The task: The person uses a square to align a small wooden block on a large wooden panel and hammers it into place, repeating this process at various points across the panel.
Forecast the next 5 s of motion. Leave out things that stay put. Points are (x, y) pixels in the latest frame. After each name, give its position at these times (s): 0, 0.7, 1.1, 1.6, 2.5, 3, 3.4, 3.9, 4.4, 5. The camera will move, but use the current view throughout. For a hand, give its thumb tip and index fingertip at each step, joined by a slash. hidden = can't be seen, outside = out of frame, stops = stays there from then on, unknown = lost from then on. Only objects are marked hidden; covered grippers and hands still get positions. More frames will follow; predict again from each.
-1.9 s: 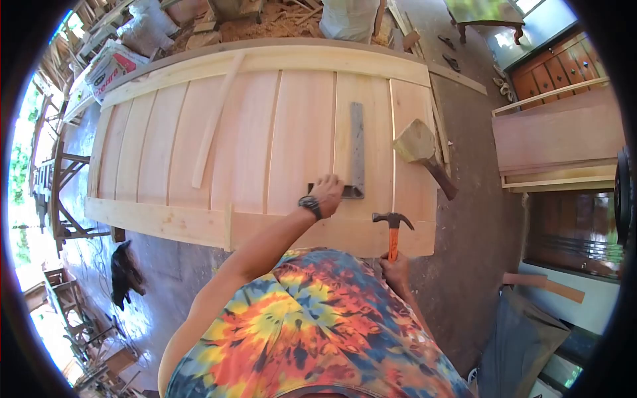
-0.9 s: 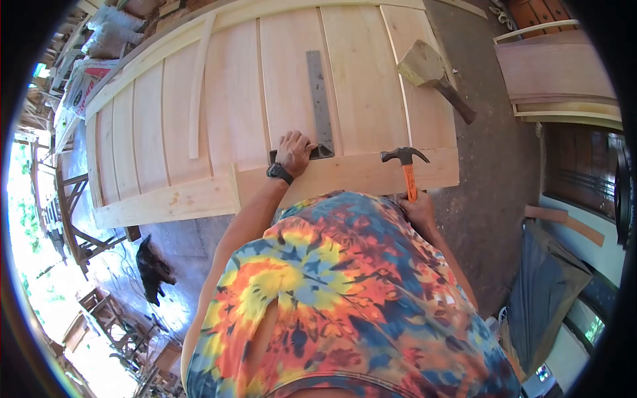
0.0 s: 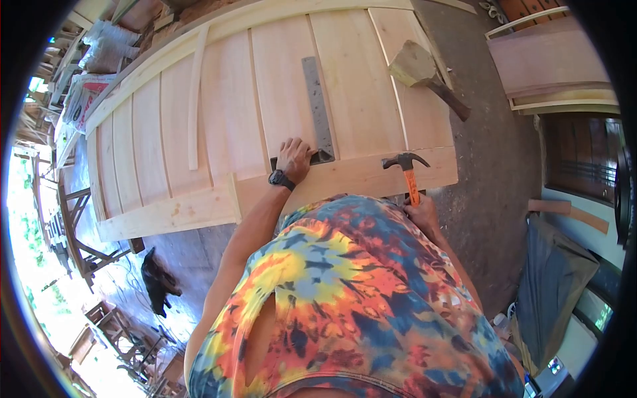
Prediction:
claw hammer with orange handle: (412, 186) (409, 189) (408, 188) (387, 205) (351, 217) (348, 210) (355, 199) (341, 202) (338, 197) (266, 154)
metal try square: (321, 126) (320, 126) (318, 126) (245, 128) (255, 139) (254, 139) (247, 139) (188, 142) (170, 142) (170, 142)
small wooden block: (235, 197) (235, 197) (235, 197) (235, 197) (235, 197) (235, 197) (235, 197) (235, 197) (235, 197) (180, 196)
left hand: (313, 150)/(308, 151) (313, 150)/(308, 150) (311, 149)/(305, 149) (239, 152)/(237, 151) (248, 164)/(248, 164) (248, 164)/(248, 164) (234, 163)/(233, 165) (175, 164)/(176, 163) (204, 174)/(202, 179) (183, 186)/(186, 185)
right hand: (405, 206)/(407, 204) (404, 208)/(406, 205) (398, 208)/(401, 204) (372, 224)/(376, 223) (334, 233)/(338, 233) (334, 228)/(339, 228) (342, 217)/(346, 215) (331, 221)/(336, 219) (327, 217)/(333, 213) (270, 173)/(275, 165)

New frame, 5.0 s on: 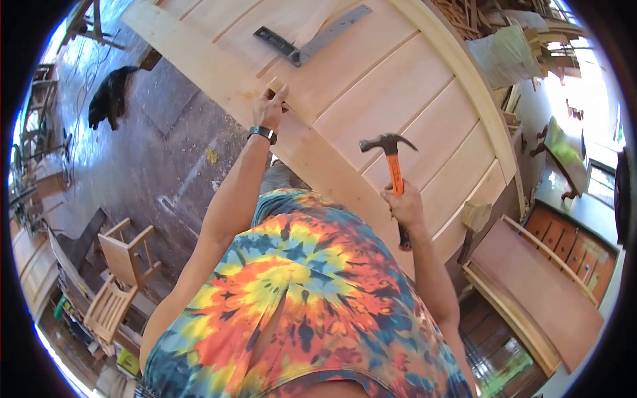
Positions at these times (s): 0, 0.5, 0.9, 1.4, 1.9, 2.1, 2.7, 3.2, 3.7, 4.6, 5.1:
claw hammer with orange handle: (396, 179) (327, 48) (282, 37) (279, 32) outside (294, 33) (384, 135) (381, 219) stops
metal try square: (317, 44) (317, 44) (317, 44) (317, 44) (317, 44) (317, 44) (317, 44) (320, 42) (345, 73) (381, 139) (381, 137)
small wooden block: (276, 92) (294, 98) (295, 99) (294, 99) (296, 101) (298, 102) (252, 103) (239, 99) stops
long thin wooden strip: (317, 18) (317, 18) (317, 18) (317, 18) (317, 18) (317, 18) (317, 18) (317, 18) (342, 2) stops
left hand: (288, 89)/(288, 89) (299, 96)/(297, 94) (299, 98)/(295, 98) (300, 99)/(296, 96) (300, 99)/(295, 99) (302, 101)/(298, 99) (255, 99)/(254, 89) (275, 58)/(285, 35) (309, 96)/(319, 82) (352, 163)/(359, 149) (351, 162)/(360, 151)
right hand: (385, 192)/(390, 190) (344, 61)/(349, 54) (295, 28)/(292, 28) (287, 13)/(285, 12) (277, 1)/outside (308, 29)/(304, 30) (379, 152)/(381, 149) (361, 220)/(365, 223) (368, 215)/(365, 223) stops

